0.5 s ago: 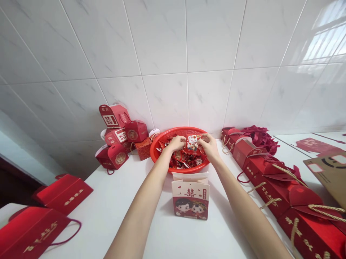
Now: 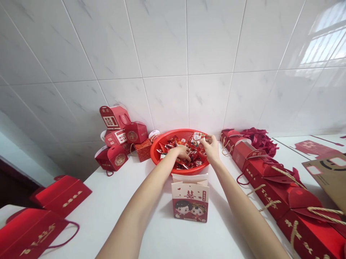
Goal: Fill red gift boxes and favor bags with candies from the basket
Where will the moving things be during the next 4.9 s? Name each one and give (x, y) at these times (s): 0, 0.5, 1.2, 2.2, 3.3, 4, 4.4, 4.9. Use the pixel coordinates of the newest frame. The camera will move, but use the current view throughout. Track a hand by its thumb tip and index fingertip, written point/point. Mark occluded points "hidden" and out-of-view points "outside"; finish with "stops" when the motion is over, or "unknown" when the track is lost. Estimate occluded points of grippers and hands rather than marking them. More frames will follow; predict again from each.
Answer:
left hand: (189, 162)/(190, 156) (190, 162)/(191, 155) (188, 141)/(183, 139) (189, 138)/(186, 136) (188, 154)/(188, 153) (193, 141)/(192, 133) (188, 130)/(190, 132) (177, 149)/(178, 144)

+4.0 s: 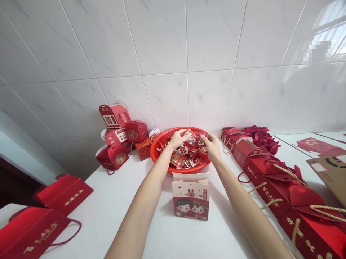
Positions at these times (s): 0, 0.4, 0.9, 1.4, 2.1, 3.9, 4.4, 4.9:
left hand: (194, 140)/(192, 132) (188, 129)/(190, 130) (177, 147)/(179, 142) (182, 142)/(184, 145) (191, 146)/(189, 145) unknown

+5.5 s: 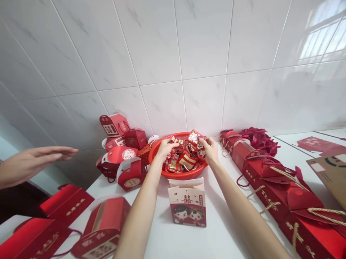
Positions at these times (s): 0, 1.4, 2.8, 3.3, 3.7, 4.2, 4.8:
cream and red favor bag with cartoon couple: (188, 206) (188, 206) (190, 205) (193, 203) stops
bunch of red and white candy packets: (196, 140) (185, 148) (200, 173) (198, 176) (191, 180) (191, 184) hidden
left hand: (181, 144)/(178, 143) (182, 150)/(182, 143) (181, 184)/(180, 190) (187, 196)/(187, 179) (186, 198)/(189, 180) (189, 195)/(192, 178) (189, 193)/(192, 178)
right hand: (199, 138)/(201, 141) (187, 144)/(191, 147) (207, 164)/(209, 161) (203, 165)/(203, 166) (201, 172)/(192, 176) (197, 177)/(187, 179) (189, 181)/(187, 176)

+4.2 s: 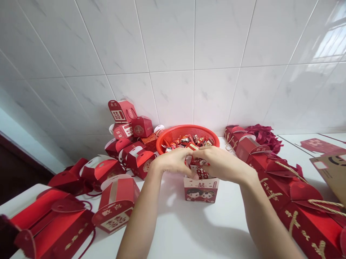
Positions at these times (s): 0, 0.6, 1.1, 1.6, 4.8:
cream and red favor bag with cartoon couple: (201, 187) (202, 187) (200, 178) (200, 182) (273, 145)
red arched gift box with double happiness label: (116, 205) (116, 205) (116, 205) (116, 205) (152, 209)
left hand: (199, 179)/(201, 165) (199, 177)/(201, 165) (189, 163)/(197, 158) (193, 170)/(191, 169) (180, 182)/(187, 170)
right hand: (207, 163)/(198, 165) (201, 166)/(198, 162) (209, 161)/(206, 155) (209, 166)/(213, 169) unknown

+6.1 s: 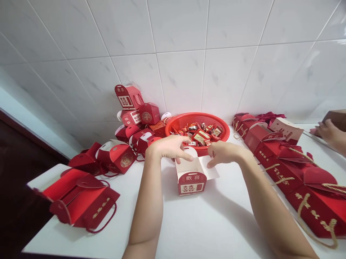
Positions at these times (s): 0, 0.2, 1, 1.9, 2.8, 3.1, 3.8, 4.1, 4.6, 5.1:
left hand: (194, 161)/(192, 144) (197, 156)/(195, 144) (191, 145)/(193, 143) (194, 143)/(197, 136) (195, 142)/(197, 137) (194, 141)/(196, 133) (194, 140)/(194, 135) (195, 140)/(195, 136) (195, 140)/(195, 137) (194, 141)/(197, 134)
right hand: (210, 168)/(215, 160) (204, 144)/(207, 146) (200, 135)/(202, 135) (206, 128)/(206, 126) (196, 136)/(199, 133) (205, 123)/(202, 123) (208, 123)/(207, 122) (204, 133)/(206, 133) (202, 133)/(202, 131) (204, 130)/(204, 128)

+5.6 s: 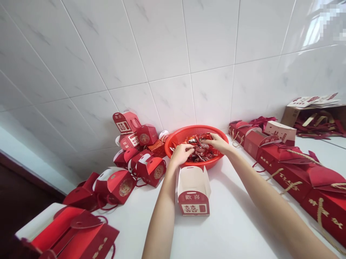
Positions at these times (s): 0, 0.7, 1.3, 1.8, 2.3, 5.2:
red arched gift box with double happiness label: (194, 192) (194, 192) (194, 192) (206, 199) (204, 195) (220, 201)
handful of red wrapped candies: (205, 145) (204, 140) (218, 141) (199, 155) (200, 164) hidden
left hand: (193, 150)/(197, 149) (190, 144)/(187, 142) (181, 171)/(185, 171) (185, 179)/(194, 174) (185, 175)/(191, 175) (206, 186)/(203, 184)
right hand: (200, 141)/(200, 138) (200, 137)/(199, 136) (211, 145)/(203, 139) (199, 162)/(191, 160) (195, 160)/(197, 157) (206, 198)/(207, 180)

